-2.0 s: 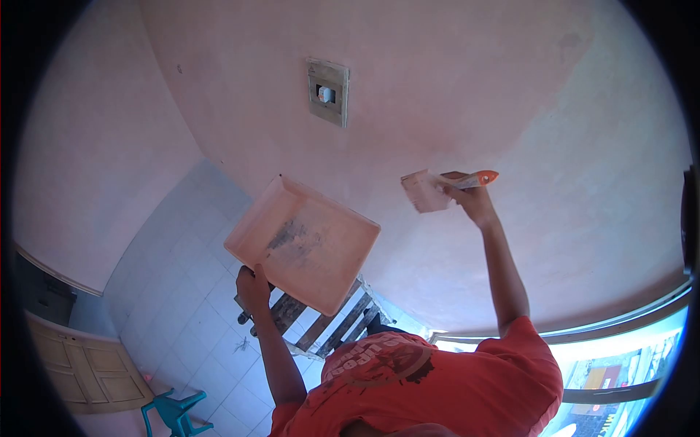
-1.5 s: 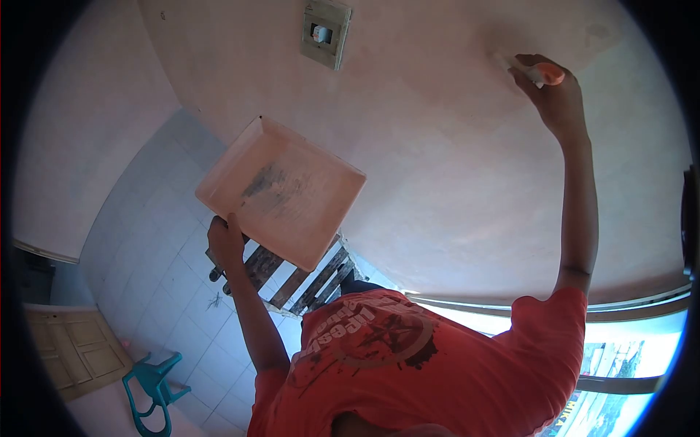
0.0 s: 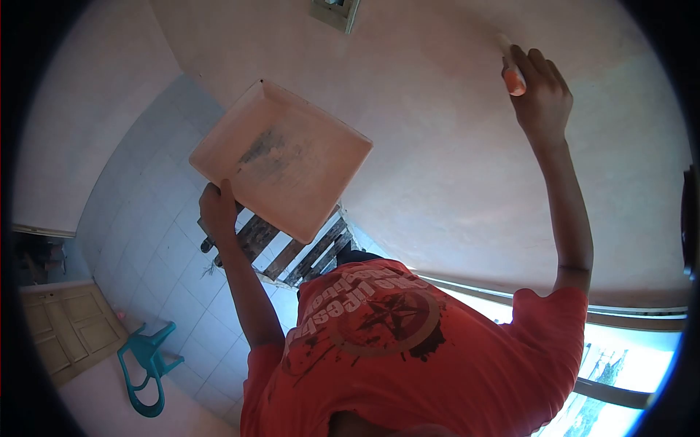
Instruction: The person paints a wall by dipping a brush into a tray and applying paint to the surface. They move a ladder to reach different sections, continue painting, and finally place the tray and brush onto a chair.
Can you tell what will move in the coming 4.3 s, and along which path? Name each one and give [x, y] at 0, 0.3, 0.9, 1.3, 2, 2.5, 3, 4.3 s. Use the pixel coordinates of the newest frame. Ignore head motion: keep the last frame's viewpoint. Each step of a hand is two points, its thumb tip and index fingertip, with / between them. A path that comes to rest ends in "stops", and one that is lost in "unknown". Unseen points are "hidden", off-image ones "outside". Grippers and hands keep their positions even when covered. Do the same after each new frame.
pink paint tray: [281, 161] [280, 161] [280, 160] [278, 162] [280, 161] [282, 160] [279, 168] [275, 186]
paintbrush with orange-tipped handle: [510, 66] [434, 116] [441, 95] [477, 30] [439, 46] [401, 95] [391, 164] [400, 191]
left hand: [224, 181]/[222, 189] [222, 179]/[220, 189] [225, 180]/[222, 193] [224, 180]/[222, 195] [224, 181]/[222, 195] [223, 182]/[221, 194] [221, 187]/[221, 190] [212, 192]/[210, 192]
right hand: [515, 69]/[514, 56] [435, 124]/[436, 117] [448, 99]/[447, 91] [464, 33]/[472, 22] [435, 48]/[439, 42] [396, 102]/[397, 93] [389, 164]/[389, 158] [397, 196]/[395, 189]

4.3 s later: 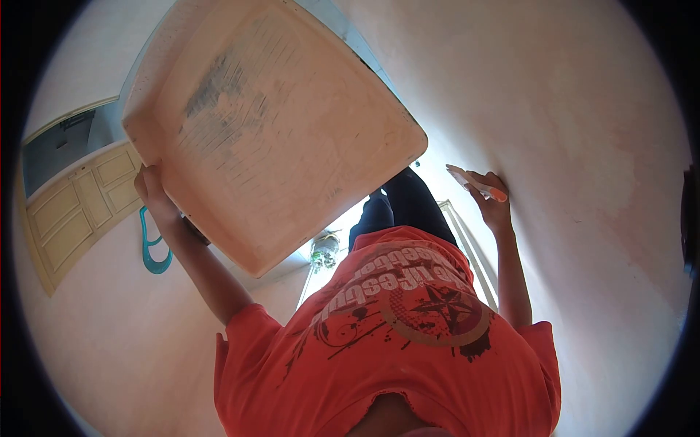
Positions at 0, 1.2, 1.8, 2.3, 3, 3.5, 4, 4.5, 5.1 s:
pink paint tray: [268, 126] [271, 82] [273, 95] [273, 85] [265, 81] [279, 93] [265, 94] [262, 93] [259, 94]
paintbrush with orange-tipped handle: [475, 182] [453, 230] [429, 258] [421, 268] [433, 247] [452, 202] [549, 145] [173, 7] [156, 8]
left hand: [151, 162]/[163, 144] [155, 113]/[171, 107] [158, 117]/[178, 109] [157, 118]/[175, 107] [155, 116]/[176, 96] [153, 125]/[176, 118] [155, 125]/[178, 116] [155, 123]/[175, 117] [155, 127]/[173, 122]
right hand: [468, 187]/[470, 174] [450, 228]/[460, 226] [421, 255]/[433, 256] [415, 264]/[420, 266] [430, 246]/[436, 246] [449, 201]/[455, 198] [557, 174]/[579, 123] [183, 23]/[171, 6] [154, 32]/[146, 8]

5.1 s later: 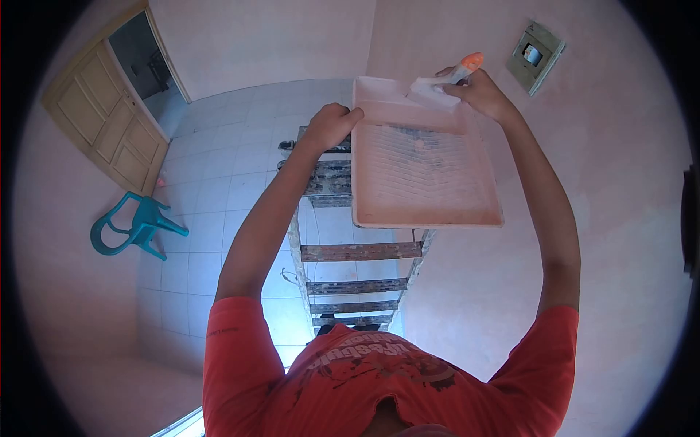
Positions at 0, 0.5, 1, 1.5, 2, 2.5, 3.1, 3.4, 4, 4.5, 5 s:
paintbrush with orange-tipped handle: [448, 83] [521, 61] [524, 145] [615, 219] [558, 220] [523, 228] [531, 206] [552, 187] [539, 199] [533, 181] [583, 145]
right hand: [443, 88]/[439, 76] [520, 64]/[515, 49] [521, 147]/[521, 132] [603, 212]/[607, 201] [554, 229]/[559, 219] [529, 234]/[532, 223] [536, 210]/[538, 200] [558, 193]/[560, 180] [535, 204]/[541, 197] [542, 186]/[540, 176] [585, 155]/[591, 149]

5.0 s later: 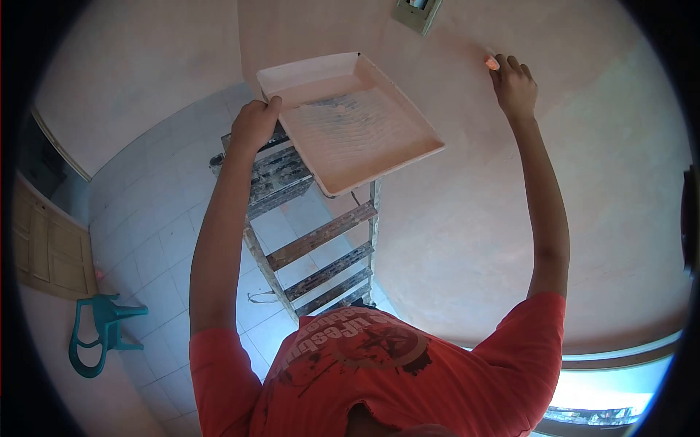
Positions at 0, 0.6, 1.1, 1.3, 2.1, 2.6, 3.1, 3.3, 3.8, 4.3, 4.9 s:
paintbrush with orange-tipped handle: [490, 61] [487, 66] [482, 66] [479, 86] [448, 179] [436, 196] [426, 69] [364, 61] [319, 72] [319, 78] [331, 79]
right hand: [494, 69]/[498, 62] [478, 70]/[489, 71] [478, 74]/[488, 76] [477, 89]/[487, 88] [443, 184]/[450, 188] [433, 195]/[438, 200] [422, 71]/[420, 62] [363, 70]/[359, 57] [325, 80]/[322, 70] [325, 87]/[323, 75] [330, 89]/[324, 81]

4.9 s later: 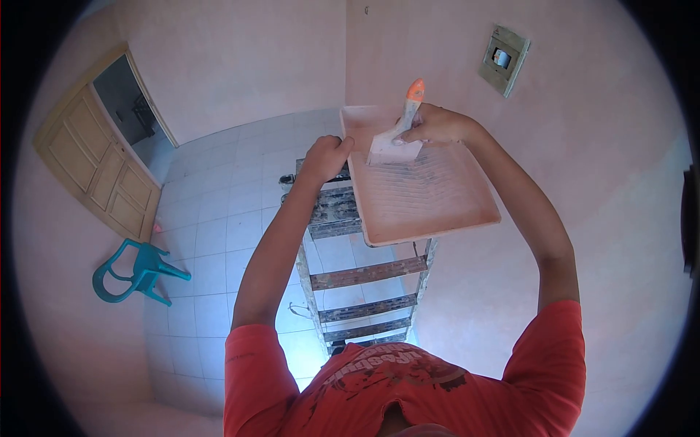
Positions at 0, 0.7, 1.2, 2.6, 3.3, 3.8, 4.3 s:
paintbrush with orange-tipped handle: [402, 131] [403, 123] [403, 170] [469, 176] [424, 130] [479, 89] [498, 135]
right hand: [399, 141]/[397, 131] [400, 132]/[404, 124] [405, 181]/[406, 171] [469, 181]/[463, 174] [433, 138]/[432, 128] [473, 98]/[471, 87] [489, 151]/[484, 134]

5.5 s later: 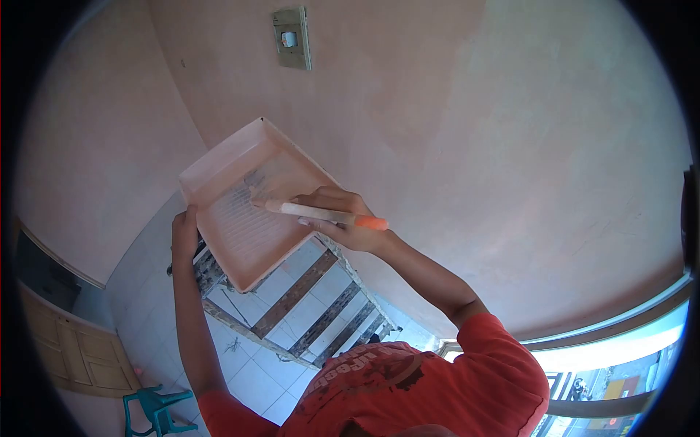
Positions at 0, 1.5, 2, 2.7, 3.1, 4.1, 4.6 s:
paintbrush with orange-tipped handle: [317, 213] [403, 192] [424, 114] [396, 108] [381, 211] [370, 163] [366, 181]
right hand: [305, 223]/[295, 205] [417, 195]/[409, 186] [425, 125]/[421, 104] [403, 122]/[398, 102] [392, 209]/[387, 202] [379, 170]/[379, 161] [375, 187]/[370, 179]

